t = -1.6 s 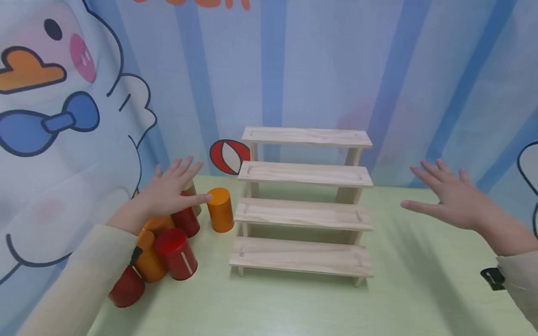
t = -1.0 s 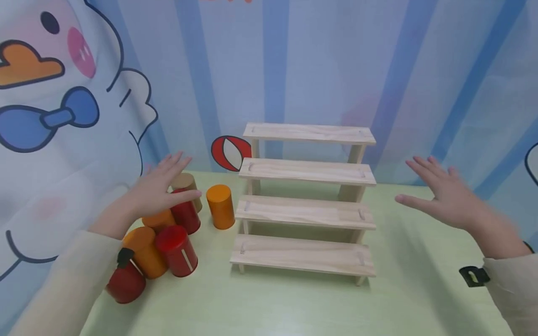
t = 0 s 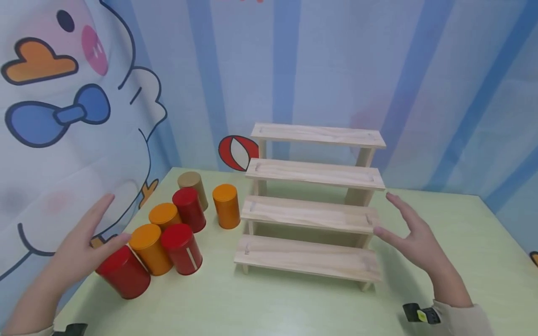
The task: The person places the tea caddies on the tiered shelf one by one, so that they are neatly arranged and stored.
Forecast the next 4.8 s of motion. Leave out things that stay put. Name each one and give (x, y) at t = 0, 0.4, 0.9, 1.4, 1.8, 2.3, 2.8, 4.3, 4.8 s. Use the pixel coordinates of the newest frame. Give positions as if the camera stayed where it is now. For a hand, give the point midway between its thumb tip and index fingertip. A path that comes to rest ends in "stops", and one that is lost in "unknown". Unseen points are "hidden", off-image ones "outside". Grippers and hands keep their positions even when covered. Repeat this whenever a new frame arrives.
red tea caddy: (124, 273) (124, 273) (124, 273) (124, 273) (124, 273) (124, 273) (125, 271) (104, 205) (146, 180)
left hand: (135, 209) (125, 226) (123, 237) (126, 241) (127, 243) (130, 246) (130, 251) (114, 190) (151, 163)
right hand: (372, 206) (364, 210) (361, 213) stops

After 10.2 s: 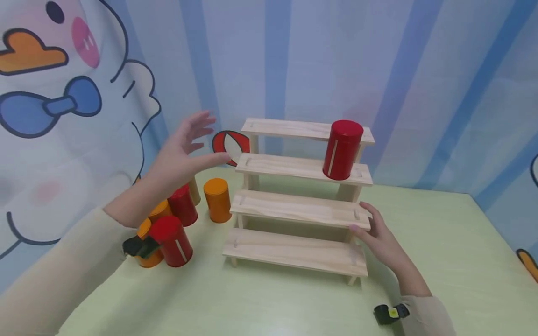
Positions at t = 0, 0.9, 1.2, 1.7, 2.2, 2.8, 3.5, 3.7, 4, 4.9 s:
orange tea caddy: (147, 245) (147, 245) (147, 245) (147, 245) (138, 241) (133, 240) (106, 182) (119, 162) (158, 141) (242, 133)
left hand: (224, 136) (143, 190) (138, 204) (145, 217) (148, 224) (141, 221) (118, 167) (128, 147) (164, 127) (246, 122)

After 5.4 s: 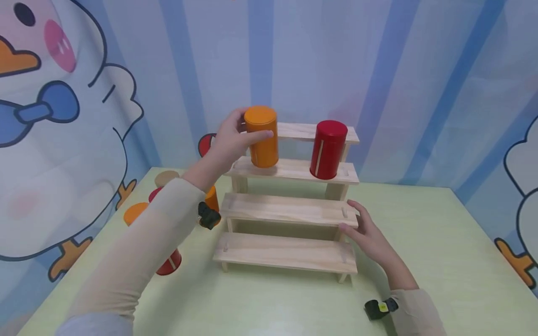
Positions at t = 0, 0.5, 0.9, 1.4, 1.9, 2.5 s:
orange tea caddy: (262, 137) (288, 143) (297, 147) stops
left hand: (264, 125) (289, 130) (297, 132) (299, 134) (299, 134) (285, 125)

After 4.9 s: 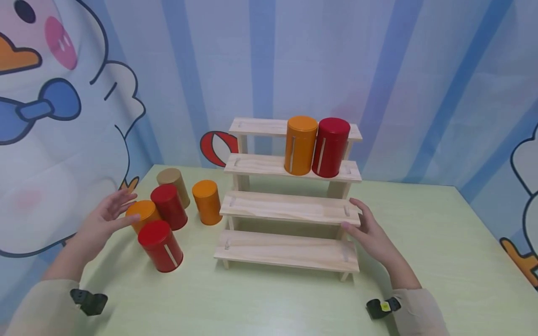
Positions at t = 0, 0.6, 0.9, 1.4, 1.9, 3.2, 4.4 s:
orange tea caddy: (144, 216) (144, 216) (143, 216) (143, 215) (135, 215) (159, 148) (243, 140)
left hand: (144, 197) (151, 206) (155, 210) (155, 212) (145, 202) (169, 138) (248, 129)

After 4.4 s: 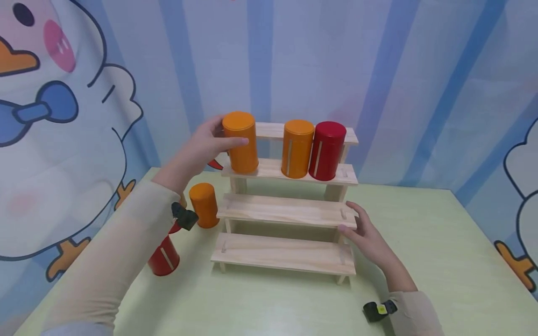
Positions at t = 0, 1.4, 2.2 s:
orange tea caddy: (240, 143) (266, 146) (267, 147)
left hand: (246, 132) (270, 136) (270, 136)

